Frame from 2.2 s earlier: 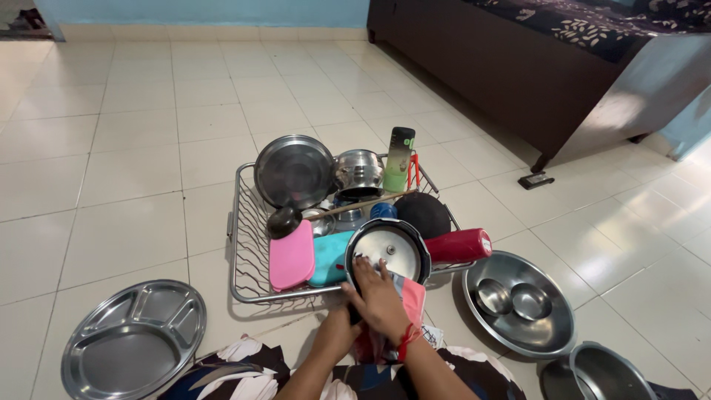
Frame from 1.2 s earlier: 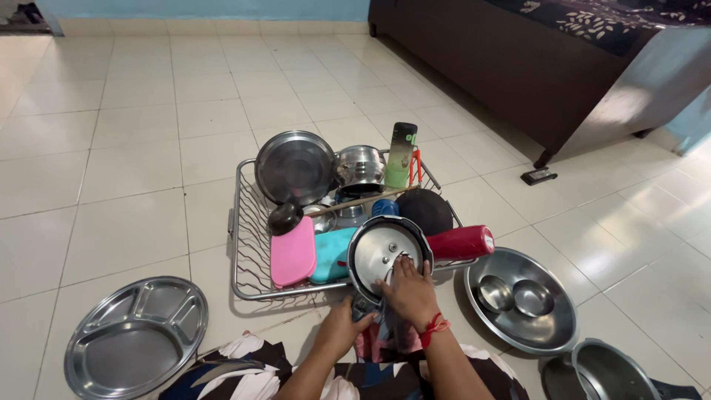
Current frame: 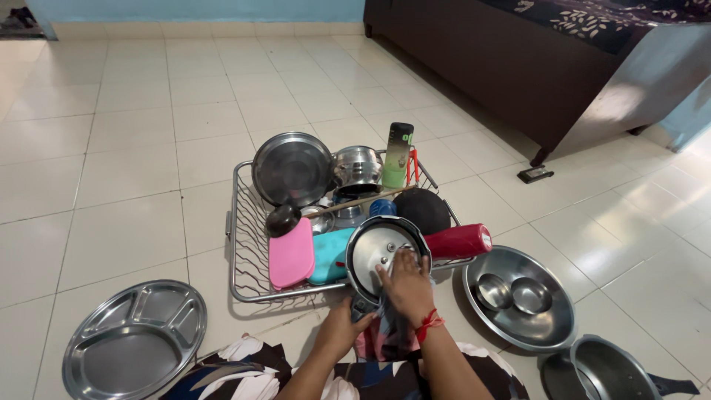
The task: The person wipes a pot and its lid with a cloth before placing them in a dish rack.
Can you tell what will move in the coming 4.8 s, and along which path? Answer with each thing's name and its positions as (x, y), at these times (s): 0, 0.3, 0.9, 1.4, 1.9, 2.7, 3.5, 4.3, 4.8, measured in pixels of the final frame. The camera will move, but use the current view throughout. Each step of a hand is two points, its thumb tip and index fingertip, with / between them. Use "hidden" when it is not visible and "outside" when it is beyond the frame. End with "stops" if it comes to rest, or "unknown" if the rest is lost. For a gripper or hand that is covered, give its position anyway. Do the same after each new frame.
pink and grey patterned cloth: (391, 327) (386, 335) (402, 314) (405, 315) (389, 330) (388, 332) (383, 327) (386, 331) (380, 332)
left hand: (376, 313)/(357, 298) (373, 319)/(359, 303) (371, 320)/(358, 301) (374, 321)/(358, 300) (376, 320)/(359, 301) (375, 322)/(357, 301) (361, 305)/(345, 289) (359, 311)/(342, 294) (356, 305)/(332, 295)
right hand: (379, 267)/(401, 248) (385, 288)/(372, 274) (355, 273)/(364, 247) (357, 274)/(367, 254) (370, 265)/(382, 244) (370, 264)/(386, 244) (389, 288)/(377, 283) (382, 301)/(366, 288) (369, 288)/(353, 276)

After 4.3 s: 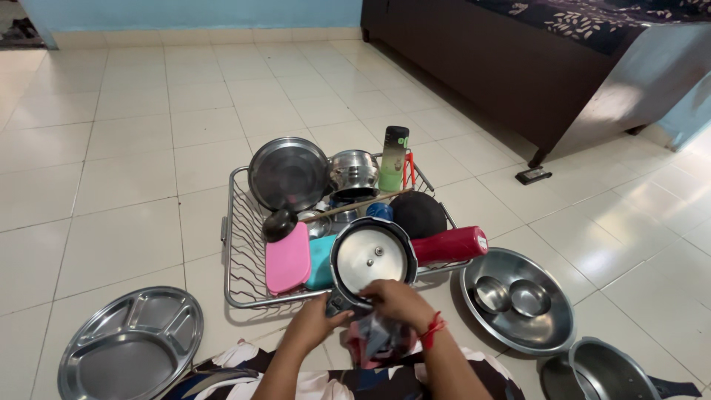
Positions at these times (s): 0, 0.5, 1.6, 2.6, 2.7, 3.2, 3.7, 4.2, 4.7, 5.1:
right hand: (376, 305)/(360, 293) (363, 292)/(346, 280) (389, 283)/(382, 261) (366, 300)/(356, 280) (384, 291)/(370, 272) (365, 300)/(354, 276) (372, 297)/(374, 271) (388, 286)/(387, 260) (386, 277)/(390, 255) (364, 296)/(356, 273)

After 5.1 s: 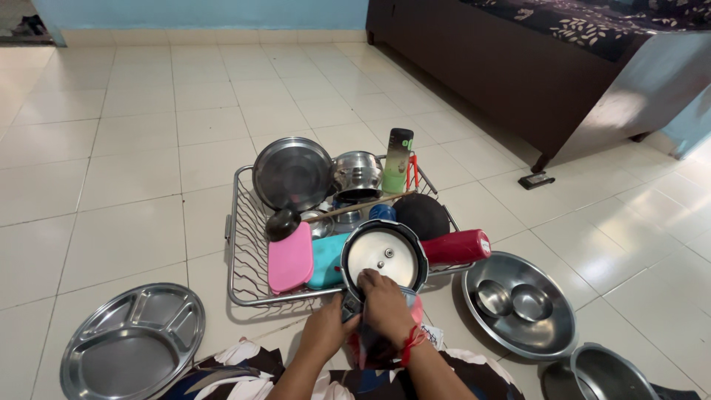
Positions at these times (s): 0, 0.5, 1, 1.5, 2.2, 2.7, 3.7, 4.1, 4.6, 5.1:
pink and grey patterned cloth: (377, 340) (383, 320) (382, 320) (381, 321) (383, 319) (382, 314) (377, 330) stops
right hand: (368, 298)/(360, 274) (395, 277)/(392, 258) (386, 268)/(388, 263) (386, 265)/(384, 258) (386, 269)/(387, 259) (395, 263)/(396, 257) (364, 289)/(380, 268) (373, 277)/(387, 252) (370, 286)/(374, 265) (369, 286)/(368, 267)

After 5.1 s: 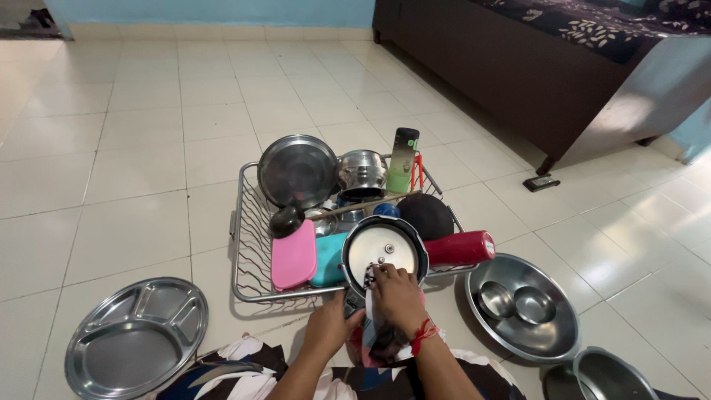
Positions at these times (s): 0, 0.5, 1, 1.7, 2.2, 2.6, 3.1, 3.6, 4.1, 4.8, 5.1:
pressure cooker lid: (384, 257) (384, 254) (385, 256) (387, 257) (358, 236) (364, 245) (357, 260) (376, 274) stops
pink and grey patterned cloth: (380, 331) (380, 330) (381, 327) (381, 328) (408, 308) (409, 298) (412, 298) (400, 310) (390, 335) (386, 325) (399, 326)
left hand: (364, 311)/(343, 290) (365, 309)/(343, 288) (367, 310)/(343, 292) (366, 313)/(345, 293) (354, 295)/(347, 294) (348, 294)/(356, 311) (358, 306)/(353, 323) (371, 317)/(370, 333) (376, 310)/(367, 330) (375, 315)/(368, 323) (376, 313)/(368, 323)
right hand: (373, 286)/(373, 266) (375, 286)/(378, 267) (383, 284)/(390, 264) (387, 287)/(381, 278) (451, 251)/(442, 242) (454, 249)/(453, 239) (454, 248)/(454, 239) (415, 257)/(419, 247) (394, 279)/(397, 266) (385, 283)/(379, 274) (413, 270)/(410, 262)

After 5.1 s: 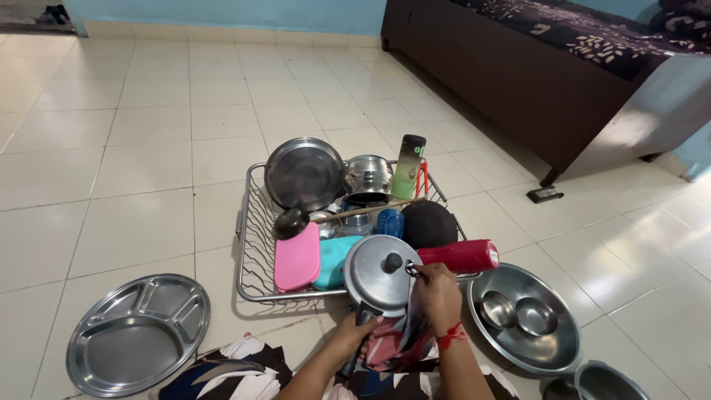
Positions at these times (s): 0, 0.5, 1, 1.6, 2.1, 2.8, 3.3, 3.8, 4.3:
pink and grey patterned cloth: (403, 331) (386, 332) (384, 334) (398, 323) (398, 323) (391, 324) stops
right hand: (419, 276)/(415, 268) (381, 287)/(375, 279) (378, 287)/(378, 277) (401, 274)/(399, 267) (400, 272)/(396, 266) (387, 275)/(386, 269) stops

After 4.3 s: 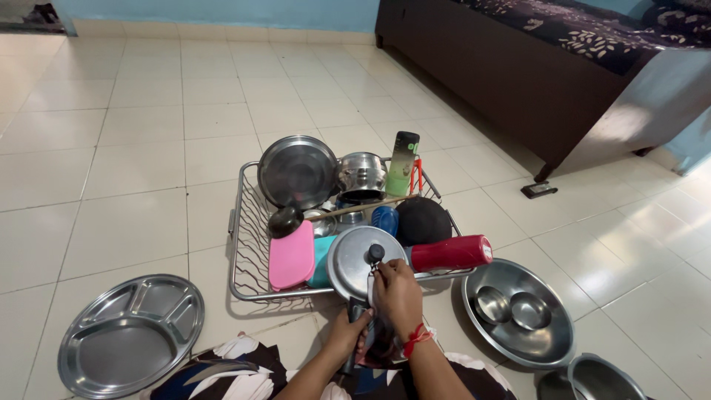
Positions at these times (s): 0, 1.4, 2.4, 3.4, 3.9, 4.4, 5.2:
pink and grey patterned cloth: (380, 326) (387, 319) (386, 320) (378, 335) (391, 316) (378, 333) (380, 327)
right hand: (377, 273)/(379, 265) (392, 268)/(392, 260) (392, 270)/(390, 264) (368, 278)/(365, 270) (396, 266)/(395, 260) (364, 278)/(361, 271) (370, 276)/(367, 266)

